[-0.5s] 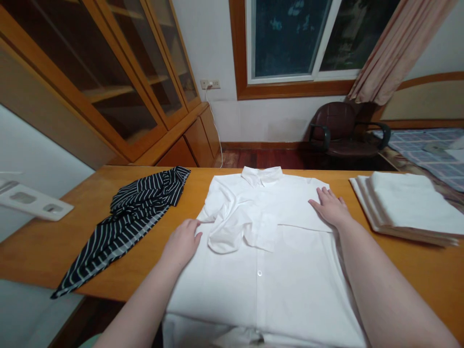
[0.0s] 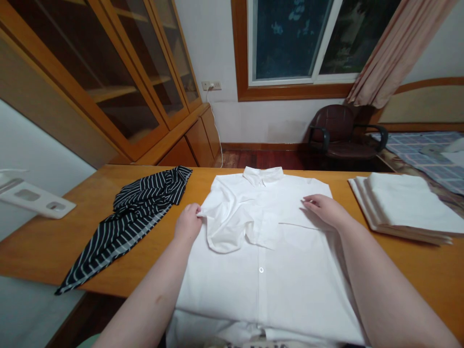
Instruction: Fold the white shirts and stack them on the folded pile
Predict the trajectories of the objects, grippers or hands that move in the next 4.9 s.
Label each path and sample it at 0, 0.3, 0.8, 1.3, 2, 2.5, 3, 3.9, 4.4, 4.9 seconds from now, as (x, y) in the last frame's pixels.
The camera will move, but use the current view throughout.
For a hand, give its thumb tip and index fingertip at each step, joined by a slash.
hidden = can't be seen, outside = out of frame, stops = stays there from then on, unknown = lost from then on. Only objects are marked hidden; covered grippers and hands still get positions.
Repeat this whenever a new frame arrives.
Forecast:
left hand: (196, 217)/(200, 213) (196, 215)/(201, 212) (194, 208)/(193, 197) (225, 198)/(222, 188) (216, 191)/(216, 193) (202, 186)/(205, 188) (199, 188)/(200, 186) (207, 186)/(207, 187) (212, 187)/(210, 179) (219, 192)/(214, 184)
right hand: (304, 203)/(303, 201) (279, 236)/(271, 221) (277, 231)/(270, 226) (279, 230)/(271, 225) (280, 232)/(270, 225) (285, 208)/(286, 210) (321, 196)/(321, 193) (317, 195)/(320, 198) (321, 197)/(322, 202) (320, 199)/(321, 205)

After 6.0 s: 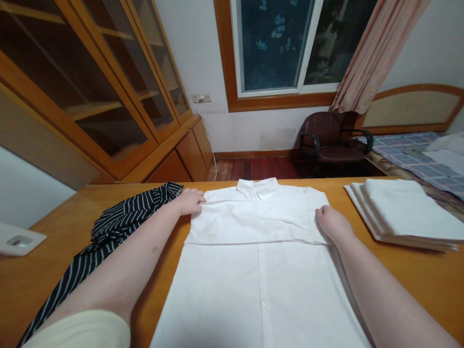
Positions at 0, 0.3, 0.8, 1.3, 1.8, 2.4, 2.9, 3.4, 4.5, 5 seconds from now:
left hand: (198, 209)/(204, 208) (208, 209)/(207, 207) (202, 196)/(198, 197) (217, 212)/(212, 201) (210, 206)/(200, 197) (195, 245)/(192, 227) (184, 239)/(190, 223) (187, 245)/(188, 223) (197, 214)/(197, 216) (194, 227)/(188, 232)

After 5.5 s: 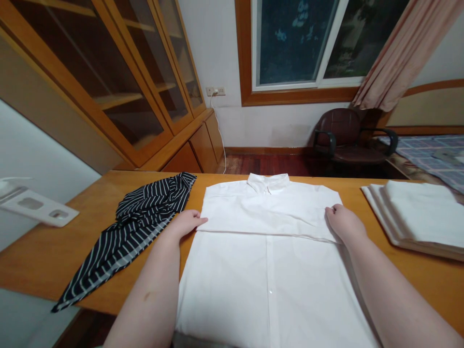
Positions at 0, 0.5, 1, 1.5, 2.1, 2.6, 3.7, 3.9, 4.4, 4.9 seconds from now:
left hand: (206, 221)/(198, 224) (197, 206)/(196, 203) (222, 209)/(213, 197) (204, 193)/(203, 195) (212, 194)/(207, 190) (208, 192)/(205, 182) (209, 191)/(211, 190) (212, 194)/(213, 190) (208, 191)/(204, 194) (209, 192)/(208, 185)

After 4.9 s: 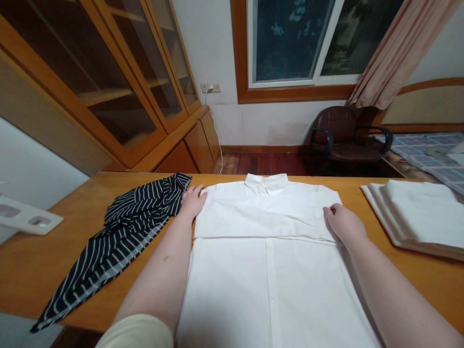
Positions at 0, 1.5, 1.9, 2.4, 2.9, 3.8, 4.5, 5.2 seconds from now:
left hand: (205, 193)/(204, 187) (196, 193)/(199, 186) (209, 197)/(208, 189) (219, 238)/(223, 221) (196, 245)/(191, 231) (191, 234)/(195, 226) (205, 207)/(207, 208) (204, 202)/(203, 194)
right hand: (326, 208)/(329, 214) (327, 208)/(330, 214) (326, 208)/(330, 213) (327, 208)/(329, 213) (327, 208)/(330, 212) (328, 207)/(331, 212) (328, 207)/(331, 212) (339, 204)/(338, 209)

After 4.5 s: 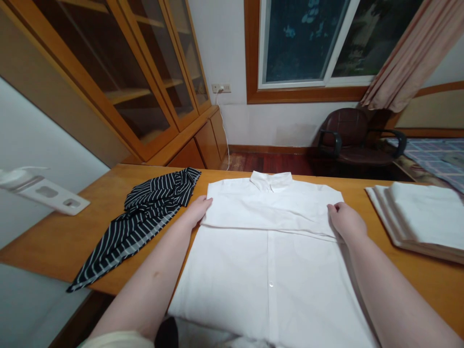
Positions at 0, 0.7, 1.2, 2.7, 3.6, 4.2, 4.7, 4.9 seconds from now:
left hand: (212, 199)/(214, 200) (211, 195)/(210, 187) (214, 203)/(212, 204) (205, 228)/(202, 222) (221, 200)/(216, 190) (210, 194)/(209, 196) (206, 194)/(208, 190) (203, 192)/(205, 190)
right hand: (330, 205)/(333, 211) (341, 203)/(340, 208) (339, 203)/(338, 209) (332, 205)/(336, 208) stops

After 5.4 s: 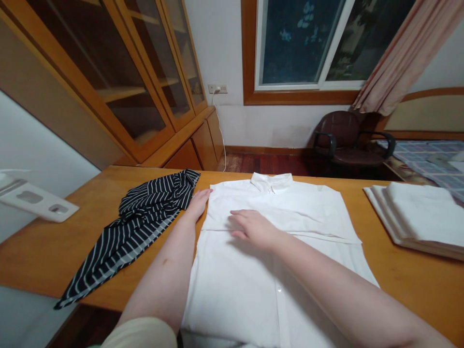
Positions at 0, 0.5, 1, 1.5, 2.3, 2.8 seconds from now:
left hand: (207, 192)/(212, 191) (210, 191)/(214, 189) (216, 196)/(214, 188) (217, 197)/(214, 188) (256, 241)/(260, 232) (248, 230)/(248, 233)
right hand: (232, 236)/(229, 219) (209, 251)/(208, 226) (218, 242)/(218, 220) (285, 220)/(290, 205) (326, 212)/(327, 210) (339, 214)/(338, 215)

